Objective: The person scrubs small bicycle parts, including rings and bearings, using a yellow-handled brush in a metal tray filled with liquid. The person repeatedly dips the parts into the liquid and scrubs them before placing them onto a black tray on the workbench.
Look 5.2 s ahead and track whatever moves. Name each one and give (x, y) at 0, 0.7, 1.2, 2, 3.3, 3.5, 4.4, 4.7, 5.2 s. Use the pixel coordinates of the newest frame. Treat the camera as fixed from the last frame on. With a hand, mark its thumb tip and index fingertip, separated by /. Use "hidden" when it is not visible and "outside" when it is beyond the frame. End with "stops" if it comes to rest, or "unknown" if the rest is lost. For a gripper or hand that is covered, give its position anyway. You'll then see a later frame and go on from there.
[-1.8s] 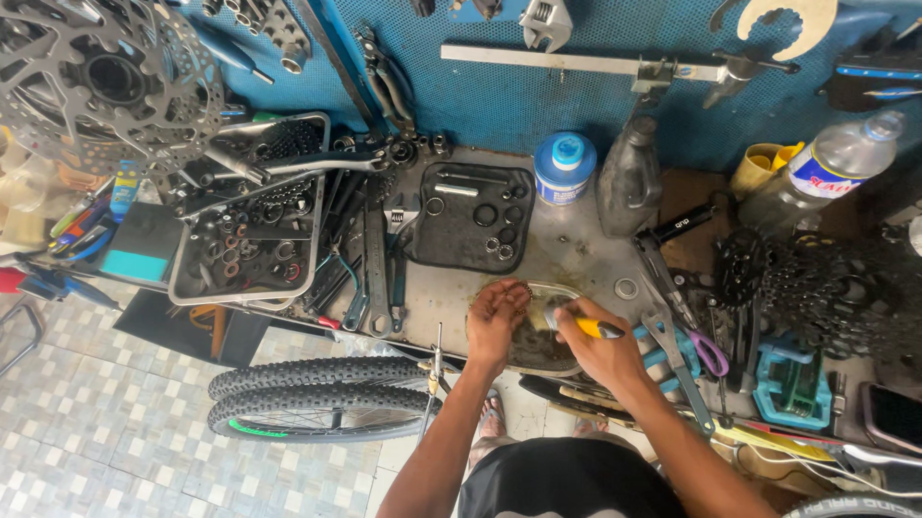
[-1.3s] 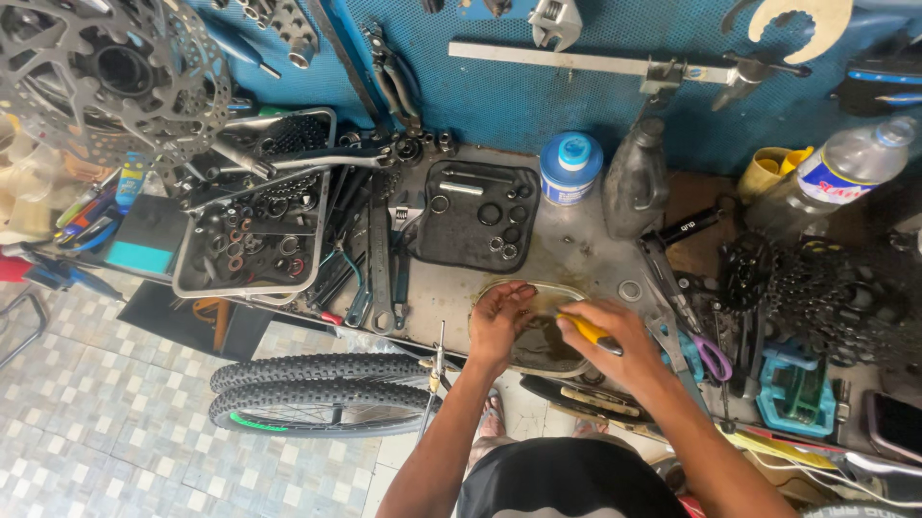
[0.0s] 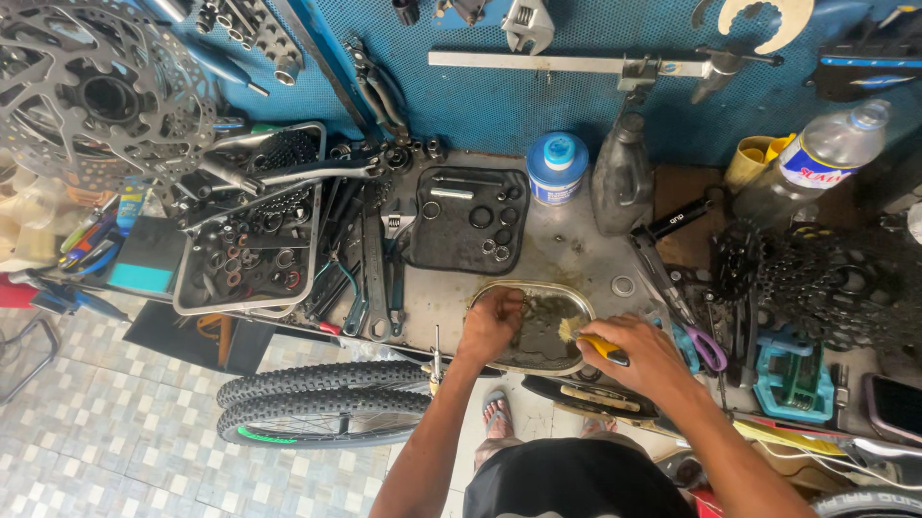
yellow-handled brush: (594, 342) (563, 324) (571, 324) (619, 358) (598, 333) (599, 332) (592, 338) (590, 341) (582, 340)
large thin metal ring: (514, 305) (511, 305) (504, 297) hidden (429, 232) stops
left hand: (515, 311)/(517, 290) (514, 311)/(524, 292) (500, 300)/(507, 283) (537, 324)/(542, 308) (544, 366)/(549, 319) (515, 348)/(525, 324) (520, 344)/(524, 314) (518, 337)/(516, 321) (523, 316)/(525, 301)
right hand: (581, 351)/(584, 338) (539, 323)/(537, 308) (552, 315)/(553, 313) (600, 347)/(602, 346) (580, 327)/(585, 316) (581, 327)/(584, 318) (577, 345)/(581, 328) (575, 346)/(580, 330) (569, 352)/(576, 330)

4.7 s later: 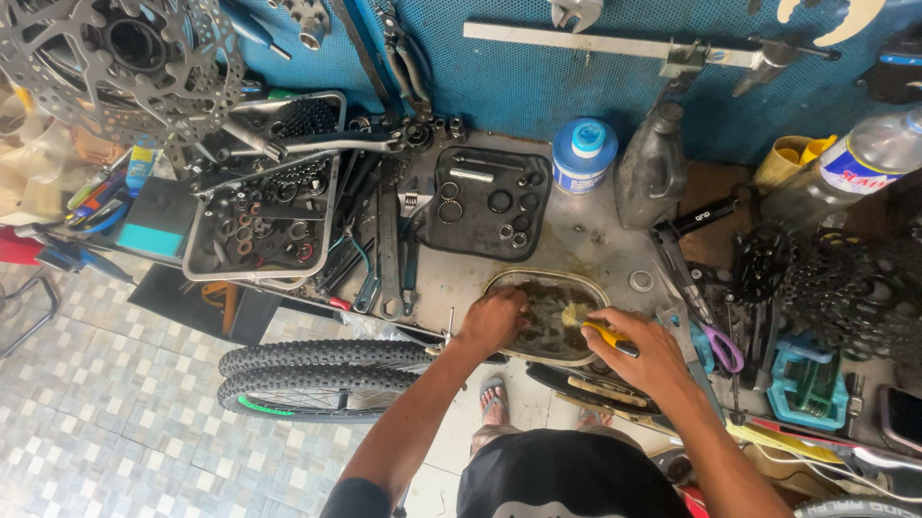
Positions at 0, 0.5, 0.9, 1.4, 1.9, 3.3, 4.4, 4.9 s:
yellow-handled brush: (599, 331) (592, 329) (591, 315) (605, 331) (595, 310) (594, 317) (633, 338) (616, 335)
left hand: (524, 323)/(522, 307) (530, 303)/(534, 288) (522, 301)/(524, 283) (524, 307)/(529, 289) (527, 305)/(528, 280) (531, 301)/(527, 266) (463, 240)/(467, 238) (473, 254)/(481, 244)
right hand: (585, 335)/(589, 320) (578, 341)/(586, 320) (568, 308)/(562, 302) (587, 333)/(592, 321) (576, 300)/(576, 299) (573, 311)/(574, 302) (616, 328)/(620, 318) (600, 328)/(600, 315)

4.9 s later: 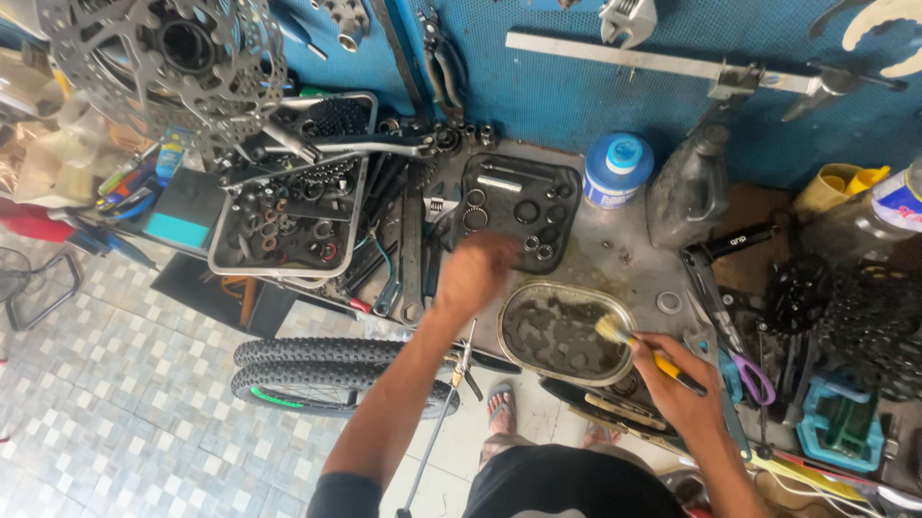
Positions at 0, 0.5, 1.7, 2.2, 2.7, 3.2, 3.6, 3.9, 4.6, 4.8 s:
yellow-handled brush: (653, 357) (627, 354) (629, 343) (624, 326) (615, 346) (622, 343) (634, 343) (640, 340) (610, 333) (620, 322)
small metal ring: hidden hidden (540, 310) (546, 299) (544, 305) (544, 314) (549, 316) (557, 311) (547, 300) (554, 293)
left hand: (506, 262)/(515, 252) (529, 347)/(541, 336) (542, 311)/(548, 296) (552, 307)/(557, 280) (553, 302)/(553, 290) (549, 316)/(556, 307) (548, 317)/(559, 304) (556, 319)/(565, 293) (553, 301)/(557, 283) (547, 295)/(555, 279)
right hand: (637, 348)/(637, 335) (611, 352)/(612, 335) (613, 341)/(626, 334) (605, 311)/(604, 312) (591, 346)/(590, 328) (601, 348)/(595, 327) (620, 354)/(617, 333) (620, 339)/(620, 333) (589, 325)/(592, 310) (601, 309)/(607, 306)

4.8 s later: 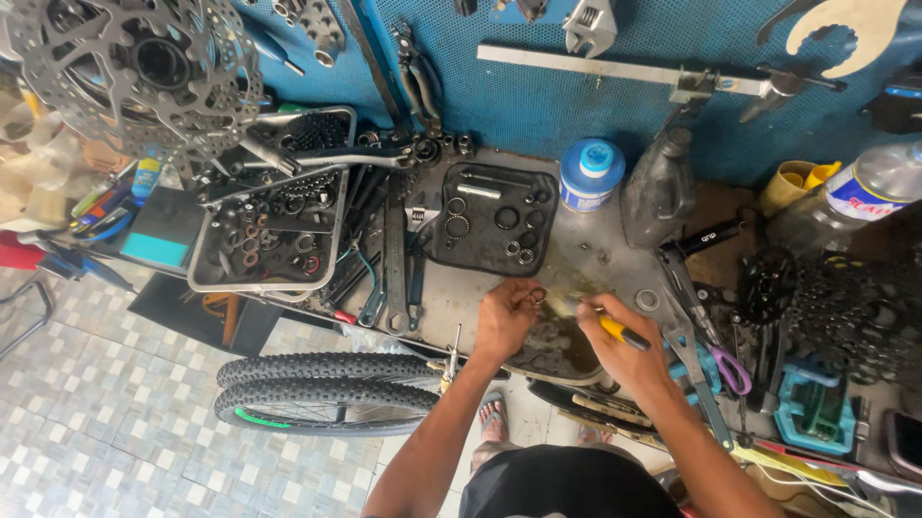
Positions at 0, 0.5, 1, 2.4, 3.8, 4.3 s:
yellow-handled brush: (601, 321) (595, 335) (617, 331) (610, 338) (610, 331) (609, 342)
small metal ring: (536, 296) (528, 297) (535, 298) (539, 321) (536, 303) (541, 302)
left hand: (530, 299)/(537, 283) (527, 296)/(530, 279) (527, 304)/(527, 286) (537, 319)/(548, 313) (539, 307)/(546, 285) (539, 300)/(546, 287)
right hand: (582, 309)/(587, 306) (576, 320)/(575, 321) (600, 331)/(603, 323) (601, 349)/(592, 336) (589, 318)/(585, 320) (592, 330)/(587, 332)

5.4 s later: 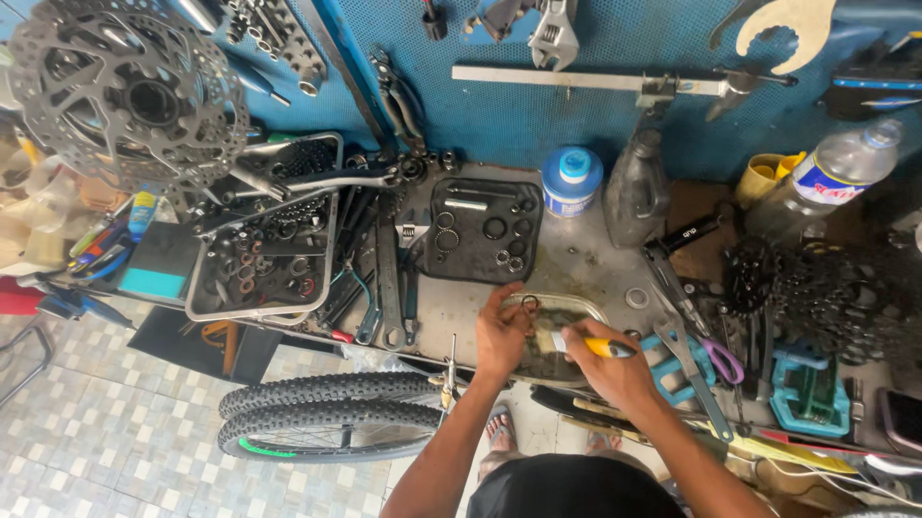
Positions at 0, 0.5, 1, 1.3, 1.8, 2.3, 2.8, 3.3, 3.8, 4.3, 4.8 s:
yellow-handled brush: (586, 344) (591, 329) (597, 335) (598, 326) (599, 345) (632, 368) (629, 368) (613, 350) (607, 357) (591, 360) (584, 339)
small metal ring: (529, 304) (523, 311) (526, 311) (527, 310) (531, 299) (529, 319) (479, 294) (430, 269) stops
silver bearing ring: hidden hidden hidden hidden hidden hidden hidden hidden hidden (500, 326) (520, 321)
left hand: (522, 312)/(521, 282) (525, 314)/(533, 304) (530, 318)/(534, 292) (531, 315)/(533, 294) (527, 298)/(525, 285) (536, 325)/(538, 321) (421, 252)/(422, 250) (518, 364)/(517, 342) (494, 346)/(502, 338) (509, 323)/(508, 315) (523, 325)/(527, 313)
right hand: (564, 332)/(566, 335) (573, 334)/(568, 308) (574, 335)/(571, 316) (580, 322)/(582, 309) (582, 334)/(580, 337) (613, 360)/(614, 353) (608, 358)/(612, 353) (590, 344)/(597, 337) (588, 355)/(592, 346) (576, 370)/(581, 351) (565, 332)/(556, 323)

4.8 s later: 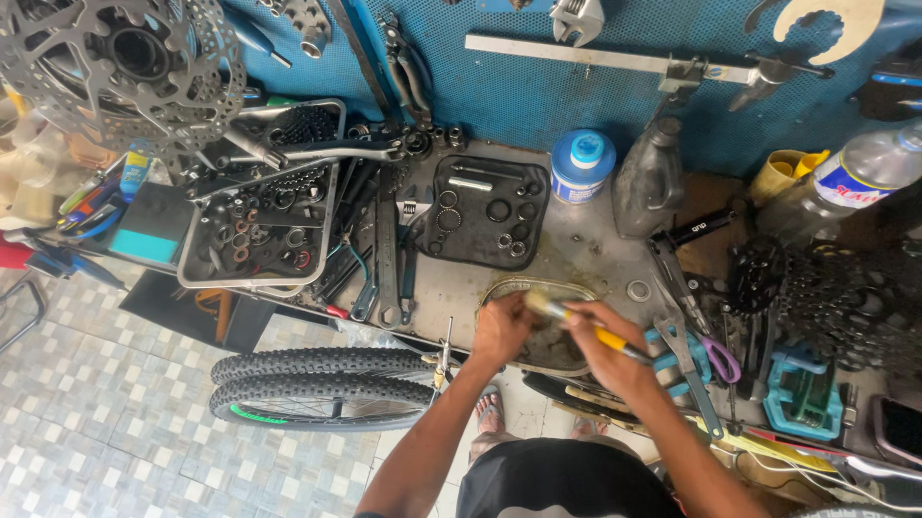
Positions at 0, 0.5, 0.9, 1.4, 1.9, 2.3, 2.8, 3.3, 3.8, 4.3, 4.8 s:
yellow-handled brush: (591, 328) (597, 321) (598, 318) (603, 345) (593, 333) (599, 337) (593, 347) (600, 351) (596, 332) (598, 319) (616, 326)
silver bearing ring: (524, 307) (530, 293) (531, 294) (537, 293) (529, 303) (530, 309) (526, 312) (539, 305) (537, 299) (538, 294) (542, 293)
left hand: (528, 310)/(533, 298) (531, 291)/(533, 279) (534, 295)/(538, 280) (528, 302)/(529, 280) (533, 308)/(537, 295) (530, 308)/(541, 299) (532, 310)/(540, 304) (541, 318)/(552, 295) (538, 307)/(546, 278) stops
right hand: (572, 321)/(563, 310) (583, 310)/(583, 307) (583, 306)/(585, 304) (590, 355)/(595, 341) (577, 336)/(572, 315) (584, 348)/(575, 322) (580, 358)/(567, 330) (587, 364)/(588, 342) (575, 326)/(573, 306) (582, 308)/(583, 301) (600, 315)/(594, 302)

